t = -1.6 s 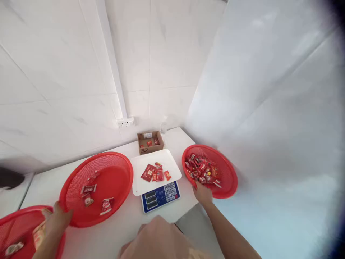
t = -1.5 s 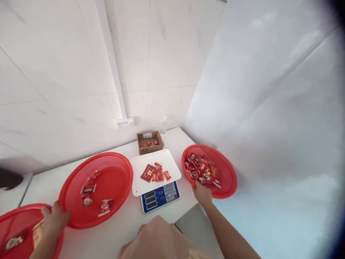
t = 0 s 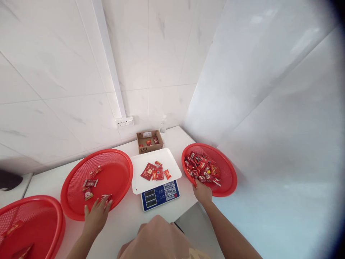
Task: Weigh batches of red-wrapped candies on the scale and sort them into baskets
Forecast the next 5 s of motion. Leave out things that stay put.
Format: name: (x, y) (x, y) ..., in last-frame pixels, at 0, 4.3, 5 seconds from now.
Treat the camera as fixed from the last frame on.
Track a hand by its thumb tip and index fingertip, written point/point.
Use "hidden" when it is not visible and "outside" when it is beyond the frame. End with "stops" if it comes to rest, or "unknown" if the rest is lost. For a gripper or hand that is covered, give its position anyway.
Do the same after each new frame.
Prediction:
red plastic basket: (97, 184) (94, 194) (95, 194)
small orange-red candy: (167, 174) (165, 173) (87, 213)
left hand: (105, 206)/(110, 201) (75, 216)/(88, 209) (116, 217)/(123, 202)
right hand: (195, 185)/(195, 182) (166, 174)/(163, 169) (152, 179)/(150, 167)

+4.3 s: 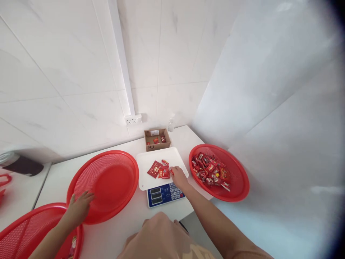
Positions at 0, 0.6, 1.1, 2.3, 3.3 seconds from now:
large red and white candy packet: (155, 169) (155, 169) (154, 171) (141, 164) (104, 188)
small orange-red candy: (172, 173) (103, 198) stops
small red candy packet: (164, 173) (161, 170) (159, 167) (103, 178) (103, 178)
left hand: (85, 205)/(97, 200) (123, 210)/(129, 197) (120, 214)/(129, 200) (119, 216)/(129, 202) (118, 217)/(127, 202)
right hand: (172, 173)/(170, 168) (158, 177)/(157, 166) (156, 167)/(155, 160) (145, 162)/(143, 156) (166, 169)/(163, 169)

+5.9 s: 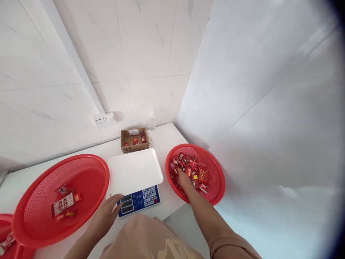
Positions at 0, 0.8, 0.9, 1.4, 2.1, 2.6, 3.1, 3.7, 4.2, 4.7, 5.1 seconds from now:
orange-red candy packet: hidden (138, 190) (126, 185) (121, 171) stops
small orange candy: hidden hidden hidden hidden hidden hidden hidden (137, 196) (125, 179) stops
red candy packet: hidden hidden hidden hidden hidden hidden (184, 181) (144, 191) (149, 187) (136, 180) (136, 180)
left hand: (120, 203)/(123, 197) (140, 188)/(140, 187) (128, 182)/(128, 185) (129, 192)/(127, 187) (105, 196)/(107, 193) (106, 188)/(107, 185) (116, 191)/(118, 188) (143, 196)/(144, 194) (126, 190)/(119, 182) (111, 213)/(112, 209) (108, 235)/(110, 229)

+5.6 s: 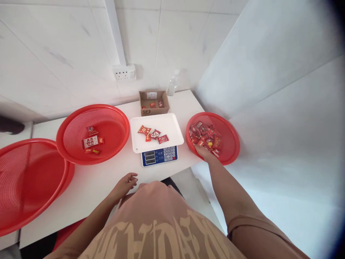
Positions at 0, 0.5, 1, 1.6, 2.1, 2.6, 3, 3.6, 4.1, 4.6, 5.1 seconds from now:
dark red candy packet: hidden hidden hidden (178, 143) (164, 140) (153, 144) (153, 145) (153, 145) (153, 145) (153, 145) (153, 140)
left hand: (138, 179)/(138, 176) (140, 171)/(139, 169) (140, 168)/(139, 167) (140, 172)/(139, 170) (135, 176)/(135, 174) (134, 176)/(135, 173) stops

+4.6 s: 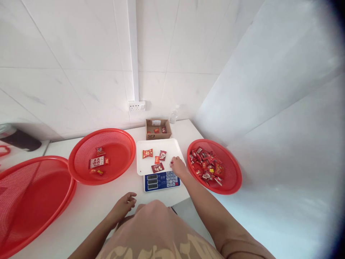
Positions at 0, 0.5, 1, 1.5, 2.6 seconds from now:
red candy packet: (172, 163) hidden hidden hidden (148, 191)
left hand: (138, 200)/(137, 197) (135, 200)/(135, 196) (135, 200)/(135, 197) (139, 199)/(138, 195) (149, 185)/(147, 190)
right hand: (172, 163)/(171, 162) (159, 167)/(156, 164) (150, 164)/(148, 154) (147, 163)/(144, 152) (147, 192)/(147, 191)

